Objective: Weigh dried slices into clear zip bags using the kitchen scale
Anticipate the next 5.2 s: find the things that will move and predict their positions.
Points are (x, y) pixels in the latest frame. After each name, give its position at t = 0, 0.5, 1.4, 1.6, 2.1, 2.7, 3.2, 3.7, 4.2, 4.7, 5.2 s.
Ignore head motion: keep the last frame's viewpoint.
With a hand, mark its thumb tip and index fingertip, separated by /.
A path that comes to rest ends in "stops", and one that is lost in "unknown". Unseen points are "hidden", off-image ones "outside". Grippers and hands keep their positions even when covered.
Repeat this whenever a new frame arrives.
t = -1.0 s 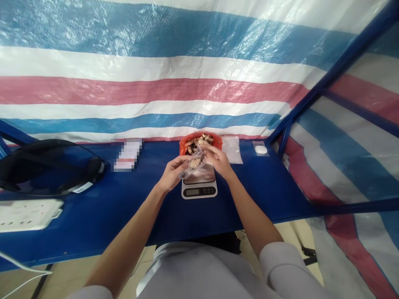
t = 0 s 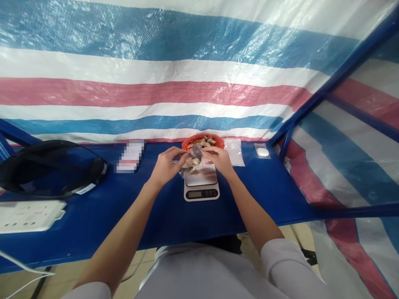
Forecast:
clear zip bag: (193, 160) (191, 164) (193, 161) (192, 161) (191, 162) (190, 161) (193, 156) (188, 153) (191, 154) (191, 157) (194, 153)
portion of dried slices: (192, 163) (192, 164) (193, 162) (192, 162) (190, 162) (189, 163) (189, 158) (183, 154) (186, 156) (185, 159) (191, 156)
left hand: (189, 155)/(189, 155) (197, 148)/(194, 158) (199, 149)/(196, 155) (199, 150)/(197, 156) (199, 151)/(195, 155) (196, 149)/(190, 155) (189, 153)/(184, 153) (191, 158)/(189, 144) (195, 161)/(190, 147) (194, 164)/(189, 149) (191, 158)/(187, 158)
right hand: (202, 153)/(201, 150) (199, 156)/(195, 156) (197, 153)/(196, 157) (198, 153)/(198, 157) (199, 151)/(199, 153) (199, 151)/(199, 152) (202, 152)/(201, 153) (201, 151)/(201, 153) (199, 152)/(199, 151) (203, 152)/(201, 154) (206, 144)/(205, 144)

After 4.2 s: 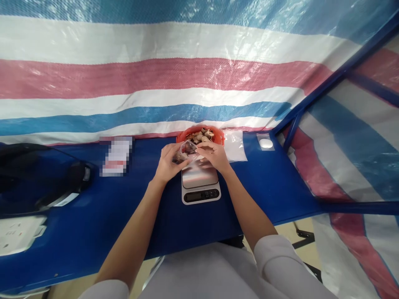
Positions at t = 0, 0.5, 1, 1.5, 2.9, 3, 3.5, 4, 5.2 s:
clear zip bag: (186, 153) (187, 156) (190, 151) (189, 138) (186, 130) (186, 129) (185, 126) (189, 125) (185, 122)
portion of dried slices: (181, 155) (180, 159) (186, 156) (190, 145) (190, 136) (190, 135) (188, 132) (192, 131) (189, 131)
left hand: (191, 160)/(185, 144) (190, 164)/(184, 146) (187, 158)/(182, 157) (191, 145)/(185, 147) (180, 127)/(173, 116) (179, 126)/(173, 118) (178, 113)/(176, 117) (181, 119)/(176, 120) (180, 113)/(179, 119)
right hand: (196, 150)/(196, 148) (200, 150)/(198, 151) (203, 141)/(202, 140) (200, 137)/(199, 135) (202, 130)/(200, 131) (203, 130)/(201, 130) (203, 128)/(200, 129) (204, 130)/(202, 132) (196, 128)/(196, 130)

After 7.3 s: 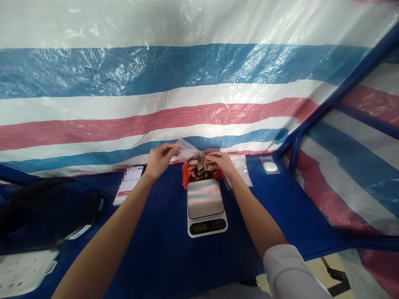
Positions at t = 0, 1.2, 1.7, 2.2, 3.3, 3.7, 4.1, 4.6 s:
clear zip bag: (190, 152) (186, 156) (181, 158) (178, 165) (187, 202) (198, 197) (200, 200) (206, 193)
left hand: (180, 147)/(180, 149) (178, 150)/(178, 153) (173, 155)/(173, 156) (170, 164)/(171, 165) (200, 185)/(199, 184) (191, 182)/(192, 182) (190, 182)/(190, 181) (204, 177)/(202, 175)
right hand: (205, 157)/(205, 156) (200, 162)/(201, 163) (201, 160)/(200, 161) (203, 160)/(202, 157) (205, 183)/(202, 179) (207, 179)/(208, 174) (206, 179)/(205, 176) (213, 173)/(212, 169)

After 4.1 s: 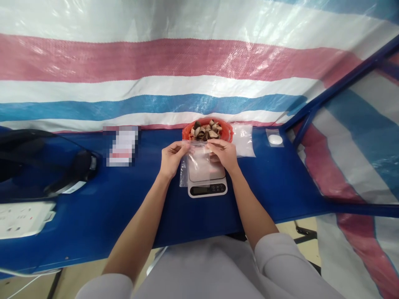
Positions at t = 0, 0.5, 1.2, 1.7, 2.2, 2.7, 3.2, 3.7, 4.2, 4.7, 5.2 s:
clear zip bag: (199, 164) (208, 157) (246, 140) (242, 139) stops
left hand: (190, 145)/(190, 145) (206, 139)/(204, 139) (246, 157)/(248, 153) (241, 162)/(244, 157) (243, 159)/(243, 154) (240, 161)/(239, 153) (228, 156)/(228, 149) (178, 157)/(176, 148) (180, 160)/(177, 148) stops
right hand: (207, 144)/(206, 142) (217, 137)/(214, 134) (251, 122)/(248, 121) (247, 124)/(245, 119) (237, 136)/(232, 131) (234, 139)/(229, 133) (240, 142)/(234, 135) (229, 159)/(226, 151) stops

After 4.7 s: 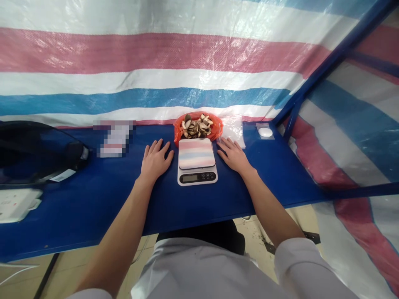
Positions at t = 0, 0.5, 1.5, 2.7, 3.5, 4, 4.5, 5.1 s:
clear zip bag: (232, 132) (232, 132) (228, 133) (227, 133) (195, 137) (190, 141) (183, 145) (174, 144)
left hand: (172, 151)/(169, 143) (172, 152)/(169, 142) (167, 141)/(166, 133) (165, 138)/(166, 135) (185, 132)/(189, 135) (177, 131)/(173, 131) (176, 127)/(177, 128) (176, 120)/(175, 134)
right hand: (218, 151)/(216, 144) (219, 151)/(216, 144) (224, 135)/(221, 126) (232, 125)/(230, 125) (205, 128)/(203, 130) (205, 127)/(201, 129) (183, 121)/(180, 120) (183, 128)/(181, 131)

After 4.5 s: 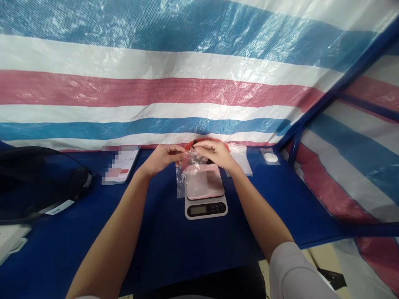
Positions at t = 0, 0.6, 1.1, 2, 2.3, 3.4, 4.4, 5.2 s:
clear zip bag: (196, 174) (186, 173) (186, 172) (192, 160) (195, 157) (197, 158) (185, 149) (186, 154)
left hand: (190, 156)/(189, 156) (189, 147)/(186, 160) (192, 152)/(190, 160) (197, 156)/(193, 145) (207, 170)/(194, 140) (205, 168)/(199, 143) (195, 147)/(186, 137) (195, 153)/(191, 143)
right hand: (197, 150)/(193, 148) (195, 154)/(192, 158) (195, 153)/(198, 159) (205, 153)/(202, 157) (202, 152)/(199, 155) (198, 154)/(196, 157) (209, 151)/(206, 150) (209, 149)/(205, 147)

